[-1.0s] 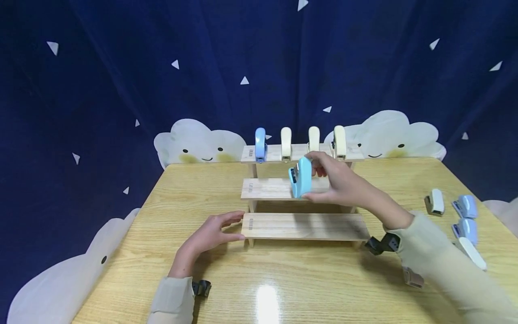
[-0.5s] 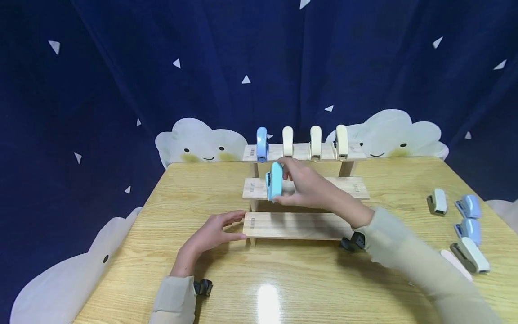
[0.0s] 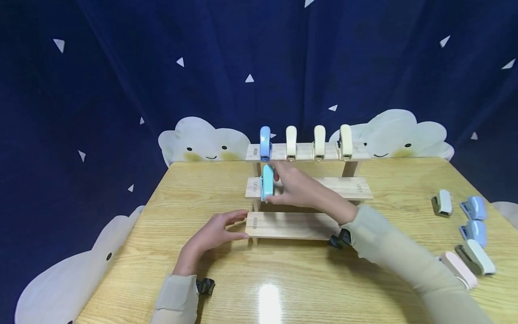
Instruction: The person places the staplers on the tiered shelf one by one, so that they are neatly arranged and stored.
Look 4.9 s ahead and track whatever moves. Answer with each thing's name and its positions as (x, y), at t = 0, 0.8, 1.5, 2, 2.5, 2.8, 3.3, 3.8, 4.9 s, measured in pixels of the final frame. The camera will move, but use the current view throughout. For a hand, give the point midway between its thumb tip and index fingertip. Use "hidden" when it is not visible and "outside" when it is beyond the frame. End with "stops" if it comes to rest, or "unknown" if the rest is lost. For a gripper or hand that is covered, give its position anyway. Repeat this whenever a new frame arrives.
pink and white stapler: (423, 274) (423, 274) (423, 274) (423, 274) (423, 274) (423, 274) (423, 269) (416, 261) (343, 201)
right hand: (268, 181) (265, 180) (330, 179) (381, 207) (410, 240) (417, 258) (420, 268) (415, 261) (346, 201)

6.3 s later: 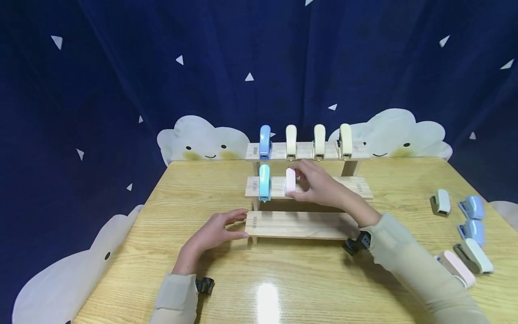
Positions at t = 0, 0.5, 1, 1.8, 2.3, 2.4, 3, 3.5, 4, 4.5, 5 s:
pink and white stapler: (456, 269) (456, 269) (456, 269) (456, 269) (456, 269) (456, 269) (464, 270) (462, 270) (440, 250) (405, 217) (356, 193)
right hand: (290, 182) (291, 181) (332, 184) (427, 220) (454, 256) (454, 261) (456, 267) (459, 269) (441, 251) (409, 220) (361, 194)

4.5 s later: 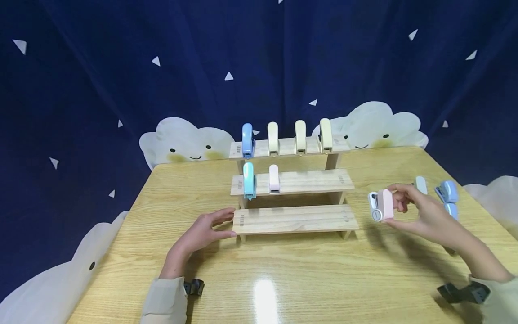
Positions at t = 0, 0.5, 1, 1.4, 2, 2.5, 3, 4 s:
pink and white stapler: (382, 205) (336, 185) (308, 178) (302, 176) stops
right hand: (388, 208) (343, 187) (312, 179) (303, 178) (302, 177) (323, 175) (371, 183) (450, 231)

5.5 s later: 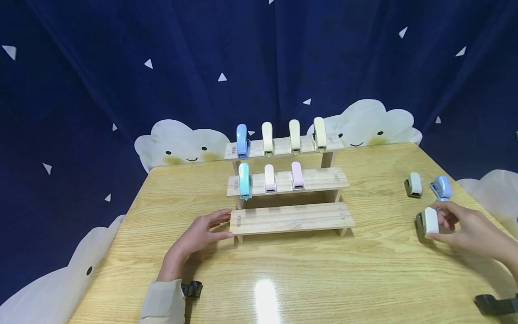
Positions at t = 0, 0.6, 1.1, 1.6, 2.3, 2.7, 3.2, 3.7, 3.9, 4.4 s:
white and gray stapler: (428, 223) (391, 195) (349, 177) (327, 174) stops
right hand: (430, 223) (397, 197) (354, 178) (330, 176) (324, 174) (353, 172) (408, 186) (438, 200) (442, 205) (444, 211)

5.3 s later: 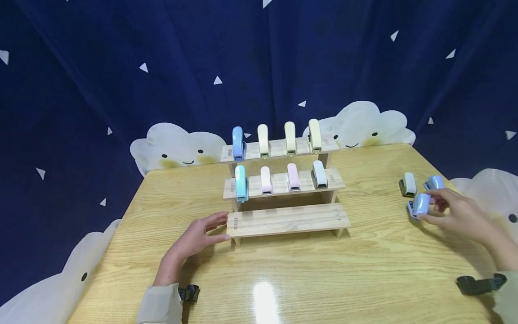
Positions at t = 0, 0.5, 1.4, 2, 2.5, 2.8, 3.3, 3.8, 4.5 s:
small periwinkle blue stapler: (419, 206) (387, 198) (293, 208) (253, 220) (246, 222) stops
right hand: (423, 206) (393, 199) (298, 208) (257, 220) (248, 222) (245, 221) (261, 211) (341, 172) (403, 171)

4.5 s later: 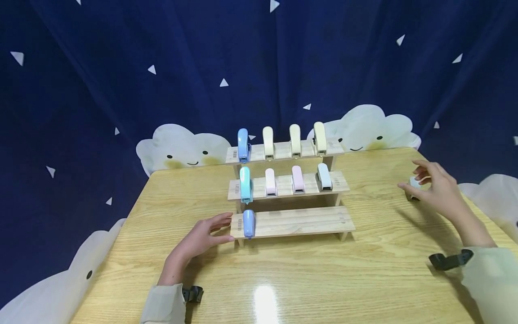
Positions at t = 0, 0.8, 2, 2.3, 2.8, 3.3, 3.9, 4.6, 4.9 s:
white and gray stapler: (413, 187) (413, 187) (405, 189) (395, 184) (376, 178) (333, 192) (293, 215) (285, 218) (285, 218)
right hand: (408, 175) (413, 187) (408, 189) (398, 186) (380, 180) (335, 193) (295, 217) (287, 220) (286, 220)

